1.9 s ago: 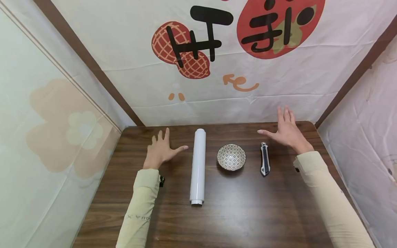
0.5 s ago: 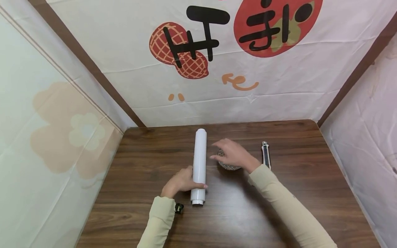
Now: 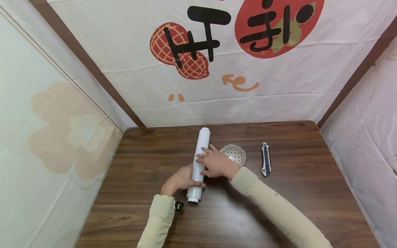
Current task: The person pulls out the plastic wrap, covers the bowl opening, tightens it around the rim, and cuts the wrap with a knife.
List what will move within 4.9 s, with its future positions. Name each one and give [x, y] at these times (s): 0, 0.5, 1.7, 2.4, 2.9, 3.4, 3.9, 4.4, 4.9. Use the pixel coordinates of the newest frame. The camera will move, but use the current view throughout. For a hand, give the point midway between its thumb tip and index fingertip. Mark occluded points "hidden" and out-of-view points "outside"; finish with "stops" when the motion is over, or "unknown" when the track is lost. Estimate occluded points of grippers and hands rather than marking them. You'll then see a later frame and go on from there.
white roll of plastic wrap: [199, 164] [208, 155] [220, 142] [228, 138] [231, 137] stops
left hand: [194, 175] [196, 163] [190, 151] [194, 137] [198, 136] [196, 136] [198, 134] [199, 136] [206, 134]
right hand: [191, 167] [213, 140] [243, 130] [253, 133] [256, 133] [229, 136] [229, 136] [227, 135] [225, 133]

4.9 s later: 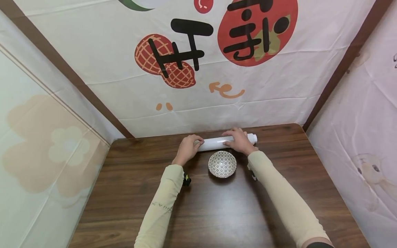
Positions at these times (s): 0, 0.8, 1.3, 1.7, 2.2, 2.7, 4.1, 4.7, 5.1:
left hand: [196, 142] [191, 140] [190, 136] [189, 132] [188, 130] [184, 126] [181, 119] [178, 113] [178, 113]
right hand: [214, 140] [225, 138] [233, 132] [234, 130] [240, 127] [239, 123] [247, 113] [247, 107] [247, 105]

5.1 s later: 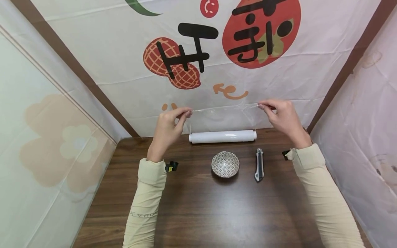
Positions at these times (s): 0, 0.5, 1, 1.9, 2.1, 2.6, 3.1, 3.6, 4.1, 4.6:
left hand: [183, 112] [183, 128] [184, 160] [191, 208] [194, 212] [200, 200] [192, 183] [201, 158] stops
right hand: [250, 106] [255, 119] [259, 145] [256, 191] [253, 195] [244, 198] [241, 180] [232, 160] [229, 157] [230, 155]

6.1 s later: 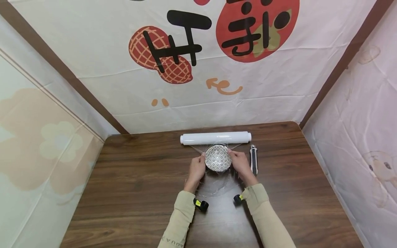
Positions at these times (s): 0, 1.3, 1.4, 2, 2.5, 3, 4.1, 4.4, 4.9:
left hand: [195, 159] [201, 171] [199, 172] [194, 162] [187, 165] [192, 155] [197, 155] [198, 153] [192, 153]
right hand: [220, 154] [223, 165] [223, 167] [225, 160] [228, 164] [219, 158] [217, 153] [218, 151] [221, 151]

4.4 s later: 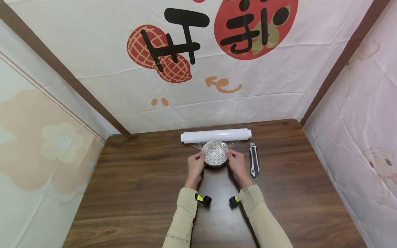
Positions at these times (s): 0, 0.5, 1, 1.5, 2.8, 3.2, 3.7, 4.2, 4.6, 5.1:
black and silver utility knife: [254, 160] [254, 160] [254, 160] [254, 160] [254, 160] [254, 160] [257, 160] [265, 158] stops
right hand: [219, 149] [222, 150] [219, 150] [217, 154] [217, 150] [235, 140] [249, 158] [247, 144] [220, 130] [221, 135]

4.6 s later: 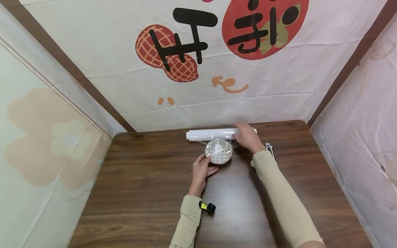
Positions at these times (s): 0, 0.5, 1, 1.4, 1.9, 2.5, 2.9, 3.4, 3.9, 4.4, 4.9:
white roll of plastic wrap: [221, 134] [221, 136] [220, 143] [224, 154] [225, 165] [228, 166] [235, 170] [235, 171] [239, 170] stops
small patterned bowl: [218, 152] [218, 153] [214, 156] [210, 163] [206, 166] [204, 166] [205, 166] [204, 167] stops
left hand: [201, 154] [199, 154] [195, 157] [192, 157] [187, 161] [188, 162] [188, 161] [187, 162] [184, 163] [199, 136] [214, 138]
right hand: [226, 130] [226, 135] [227, 147] [227, 161] [219, 159] [218, 161] [226, 164] [226, 164] [233, 162] [230, 160] [231, 160]

